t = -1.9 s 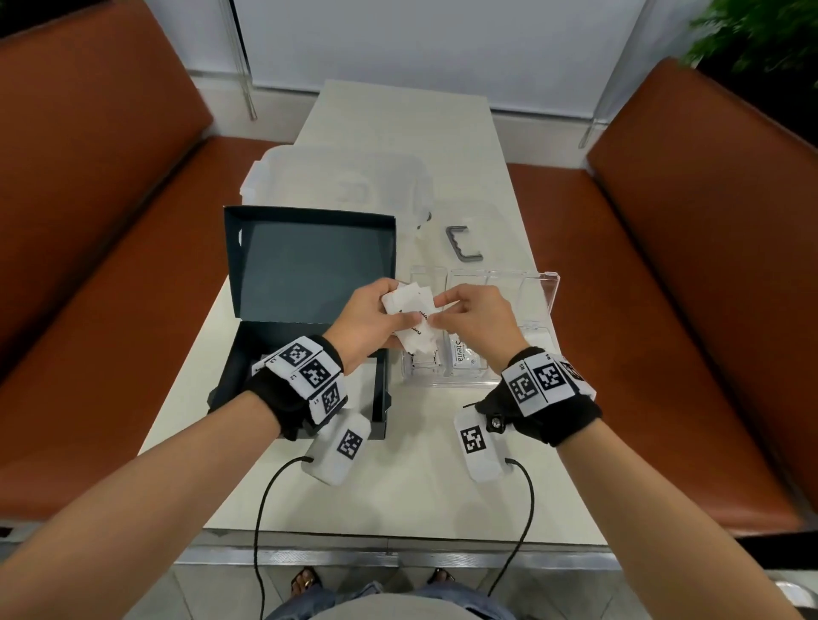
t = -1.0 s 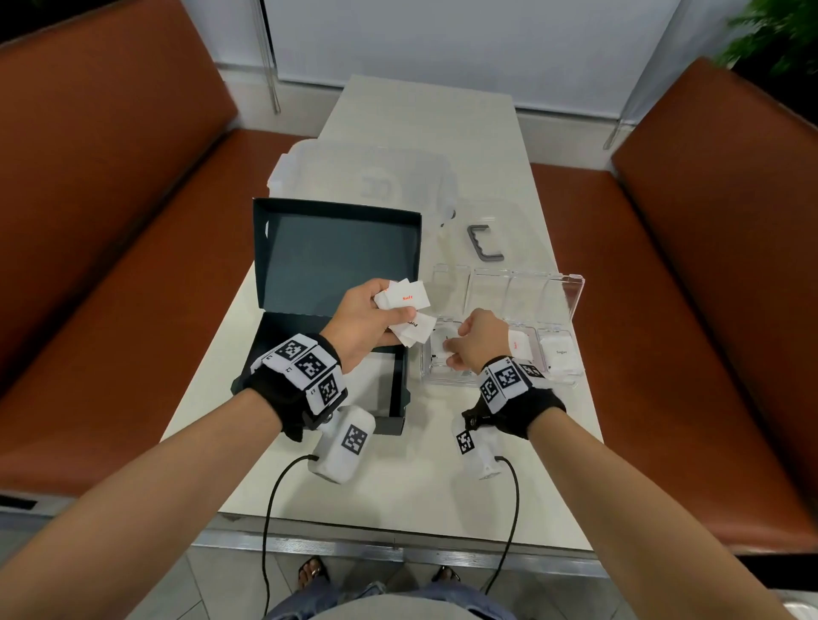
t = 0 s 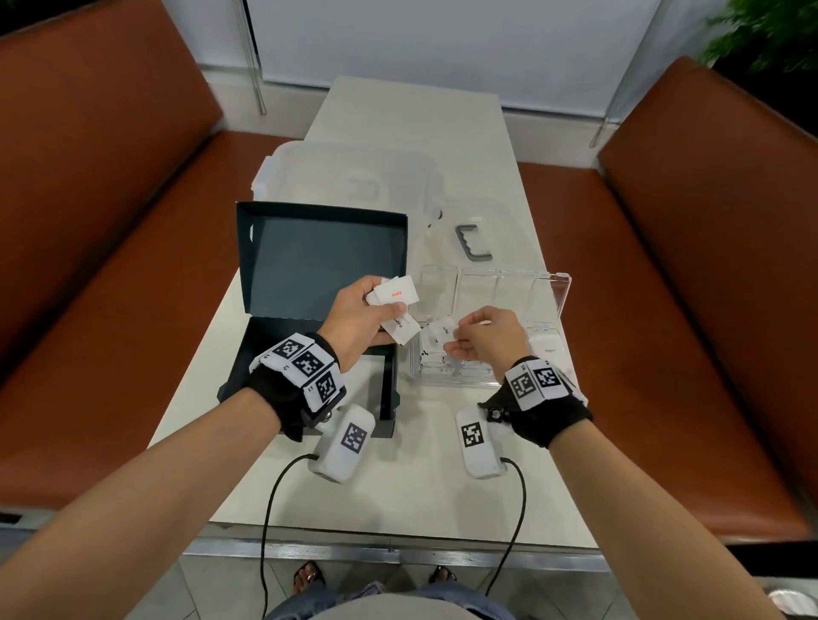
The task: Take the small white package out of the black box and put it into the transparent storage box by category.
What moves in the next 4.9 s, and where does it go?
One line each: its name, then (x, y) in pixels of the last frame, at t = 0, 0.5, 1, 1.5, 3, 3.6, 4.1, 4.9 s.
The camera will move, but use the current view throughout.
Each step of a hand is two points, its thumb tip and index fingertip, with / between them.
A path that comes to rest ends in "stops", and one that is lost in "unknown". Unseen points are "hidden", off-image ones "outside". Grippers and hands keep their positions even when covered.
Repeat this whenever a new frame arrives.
bunch of small white packets: (396, 304) (388, 309) (392, 310) (403, 309) (390, 299) (434, 304) (492, 295) (475, 305)
small white packet: (441, 331) (438, 338) (434, 348) (433, 353) hidden hidden hidden hidden
white packet with orange print: hidden hidden hidden hidden hidden hidden (537, 298) (510, 348)
left hand: (404, 308)/(398, 289) (396, 311)/(391, 292) (398, 315)/(393, 296) (411, 311)/(405, 293) (403, 310)/(397, 291) (426, 312)/(442, 300) (491, 299)/(503, 289) (478, 307)/(483, 296)
right hand: (461, 337)/(461, 330) (432, 342)/(438, 337) (430, 356)/(426, 349) (426, 307)/(435, 311) (428, 343)/(430, 338) (462, 287)/(459, 288) (552, 286)/(546, 281) (520, 322)/(518, 319)

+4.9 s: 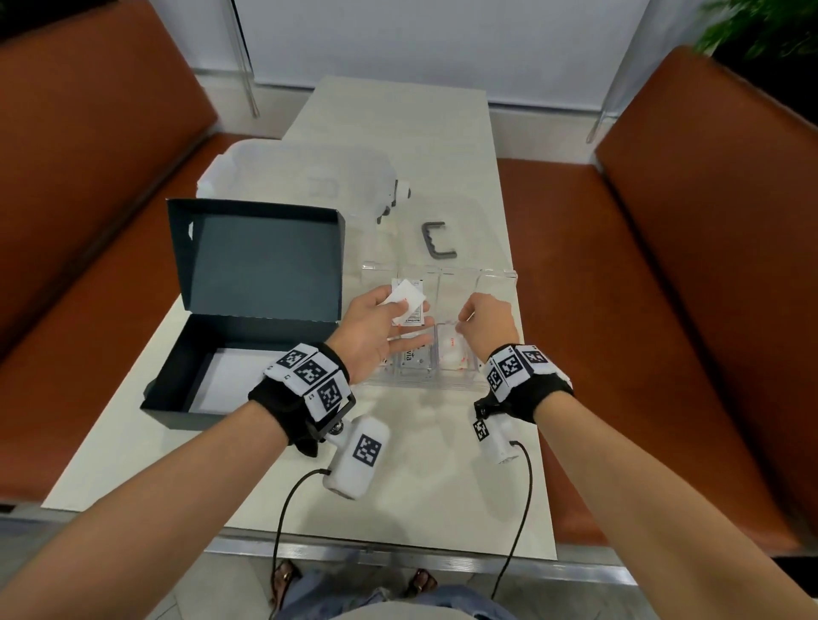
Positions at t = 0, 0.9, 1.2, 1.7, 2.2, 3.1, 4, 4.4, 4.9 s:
bunch of small white packets: (406, 302) (438, 313) hidden hidden hidden hidden hidden hidden hidden
white packet with orange print: hidden (453, 313) (468, 308) (450, 344) (449, 346) stops
white Stevia packet: hidden hidden (417, 308) (398, 309) (397, 316) (398, 316) (388, 316) stops
left hand: (406, 304)/(416, 293) (438, 318)/(444, 308) (421, 307)/(428, 299) (403, 309)/(410, 303) (395, 302)/(409, 310) (396, 301)/(411, 307) (387, 302)/(403, 308) stops
right hand: (465, 320)/(464, 317) (461, 309)/(464, 303) (476, 309)/(489, 300) (457, 337)/(470, 325) (460, 338)/(463, 325) (450, 354)/(452, 336) (469, 331)/(449, 332) (453, 341)/(447, 319) (462, 345)/(447, 346)

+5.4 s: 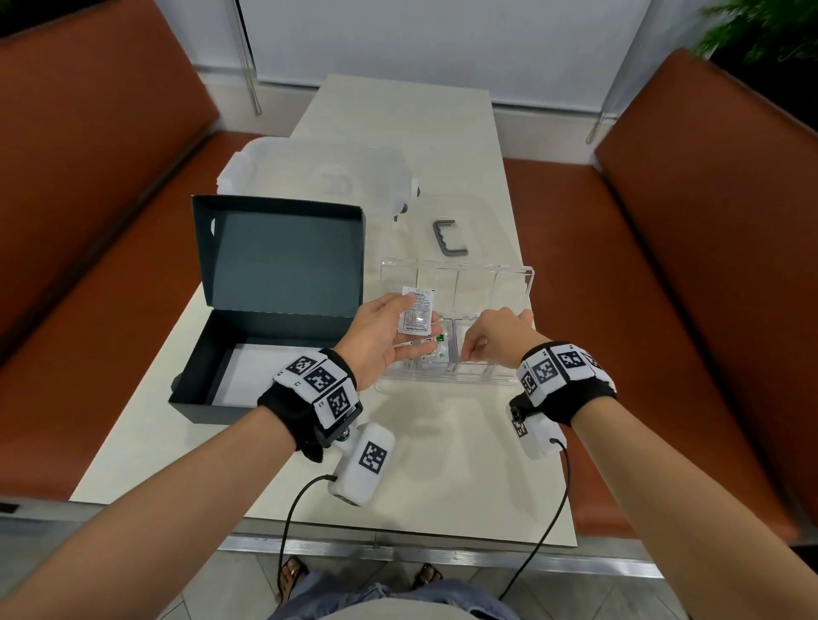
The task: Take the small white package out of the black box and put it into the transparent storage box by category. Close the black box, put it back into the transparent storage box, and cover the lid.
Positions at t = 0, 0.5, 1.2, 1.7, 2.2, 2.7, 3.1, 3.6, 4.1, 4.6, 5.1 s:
white Stevia packet: (415, 311) (424, 307) (454, 307) (436, 334) (435, 340) stops
black cardboard box: (277, 311) (277, 311) (277, 311) (277, 311) (277, 311) (277, 311) (264, 313) (225, 304) (267, 348) (263, 345) (260, 335)
left hand: (412, 298)/(424, 305) (410, 314)/(431, 305) (450, 307)/(448, 292) (423, 300)/(424, 288) (415, 311)/(418, 301) (313, 237)/(311, 204) (171, 219)/(170, 229) (138, 216)/(181, 231) (211, 317)/(219, 288) (217, 309)/(214, 286) (208, 296)/(222, 312)
right hand: (477, 351)/(463, 359) (483, 301)/(462, 303) (494, 320)/(476, 304) (449, 336)/(457, 330) (439, 349)/(444, 349) (400, 256)/(399, 247) (327, 251)/(356, 240) (370, 221)/(345, 241) (337, 309)/(348, 299) (328, 334)/(356, 315) (323, 332)/(338, 359)

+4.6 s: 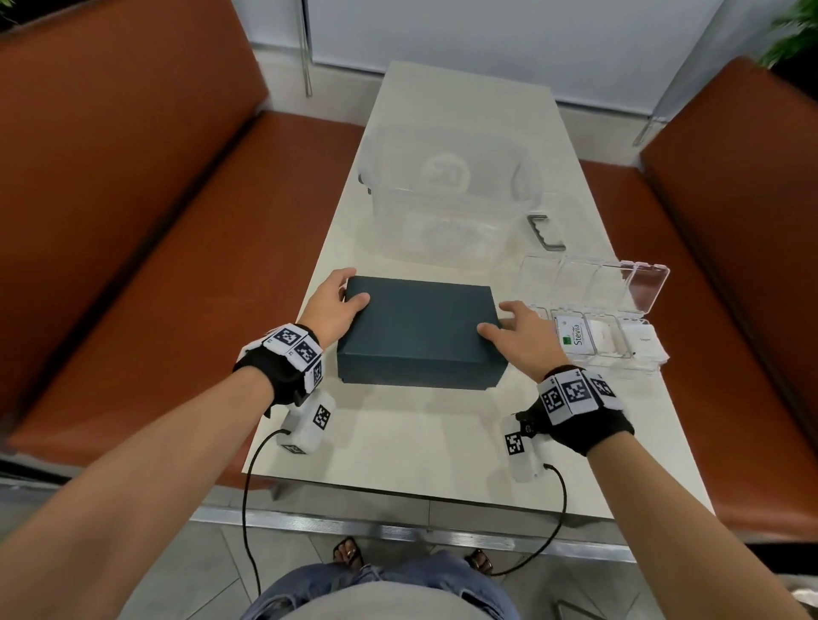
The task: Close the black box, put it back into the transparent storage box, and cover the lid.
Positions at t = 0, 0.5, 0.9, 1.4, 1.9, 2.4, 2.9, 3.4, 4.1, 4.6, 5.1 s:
black cardboard box: (421, 330) (416, 319) (474, 184) (508, 93) (450, 174) (441, 192) (471, 192) stops
clear lid with gray handle: (551, 233) (551, 233) (551, 233) (551, 233) (551, 233) (551, 233) (551, 233) (551, 233) (554, 242) (590, 225) (628, 114)
left hand: (365, 292)/(355, 269) (362, 279)/(358, 295) (397, 143)/(401, 162) (384, 173)/(368, 169) (376, 181)/(366, 165) (376, 181)/(360, 159) (459, 168)/(459, 149) (538, 202)/(521, 221) (539, 204)/(516, 216) (536, 205)/(516, 217) (541, 123)/(511, 122)
right hand: (480, 321)/(496, 305) (473, 319)/(479, 346) (550, 196)/(548, 192) (538, 89)/(583, 80) (475, 159)/(495, 173) (487, 211)/(490, 205) (558, 154)/(559, 158) (628, 241)/(616, 232) (615, 272)/(623, 272) (674, 229)/(677, 229) (748, 119)/(737, 116)

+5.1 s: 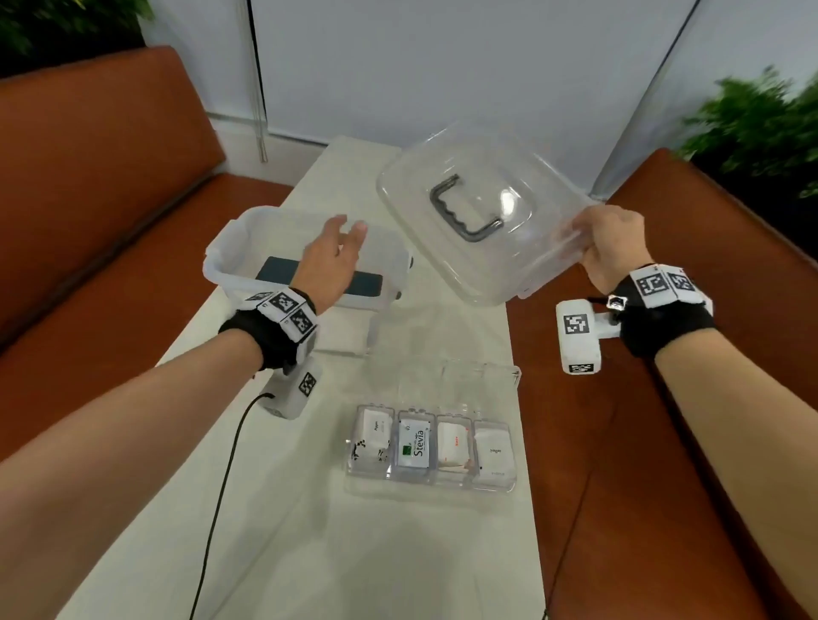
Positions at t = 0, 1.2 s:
clear lid with gray handle: (482, 211) (317, 246)
left hand: (361, 223)/(349, 216) (225, 257)/(214, 275)
right hand: (574, 227)/(565, 223) (386, 269)/(389, 281)

